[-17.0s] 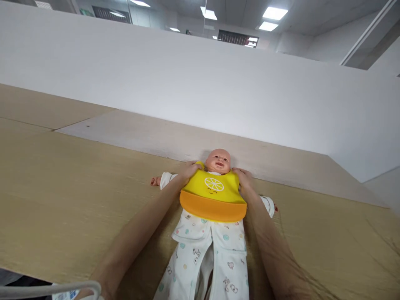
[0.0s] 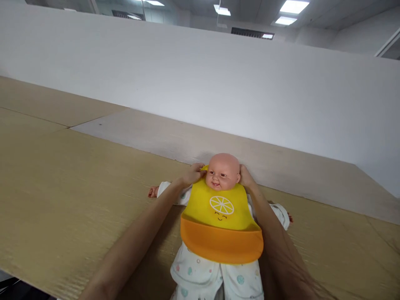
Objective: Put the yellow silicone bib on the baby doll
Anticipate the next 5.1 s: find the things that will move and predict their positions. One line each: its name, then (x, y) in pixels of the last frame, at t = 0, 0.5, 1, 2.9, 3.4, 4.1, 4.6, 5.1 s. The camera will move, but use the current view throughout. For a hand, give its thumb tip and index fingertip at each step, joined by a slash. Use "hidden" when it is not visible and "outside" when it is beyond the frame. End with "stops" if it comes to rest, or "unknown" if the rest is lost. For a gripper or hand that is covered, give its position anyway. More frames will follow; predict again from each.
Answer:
yellow silicone bib: (221, 217) (220, 215) (219, 214) (217, 210) (216, 209) (217, 206) (219, 204) (219, 204)
baby doll in white pajamas: (220, 250) (219, 248) (219, 247) (217, 242) (216, 242) (217, 244) stops
left hand: (209, 175)/(209, 175) (211, 177)/(215, 169) (210, 179)/(215, 171) (209, 177)/(210, 163) (209, 176)/(208, 163) (198, 182)/(197, 167) (180, 188)/(195, 181) (179, 197)/(191, 187)

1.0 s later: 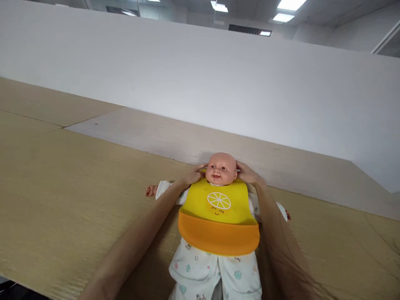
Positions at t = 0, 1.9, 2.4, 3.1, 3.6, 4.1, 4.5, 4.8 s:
yellow silicone bib: (218, 212) (216, 208) (215, 207) (216, 204) (218, 201) stops
left hand: (208, 177)/(213, 169) (207, 175)/(208, 162) (207, 175)/(207, 161) (196, 181)/(195, 165) (178, 187)/(194, 180) (178, 195)/(189, 185) (182, 199)/(192, 186) (184, 198)/(193, 196)
right hand: (231, 176)/(225, 165) (225, 178)/(226, 168) (225, 177)/(224, 169) (247, 191)/(243, 184) (261, 213)/(252, 200) (259, 215)/(251, 201) stops

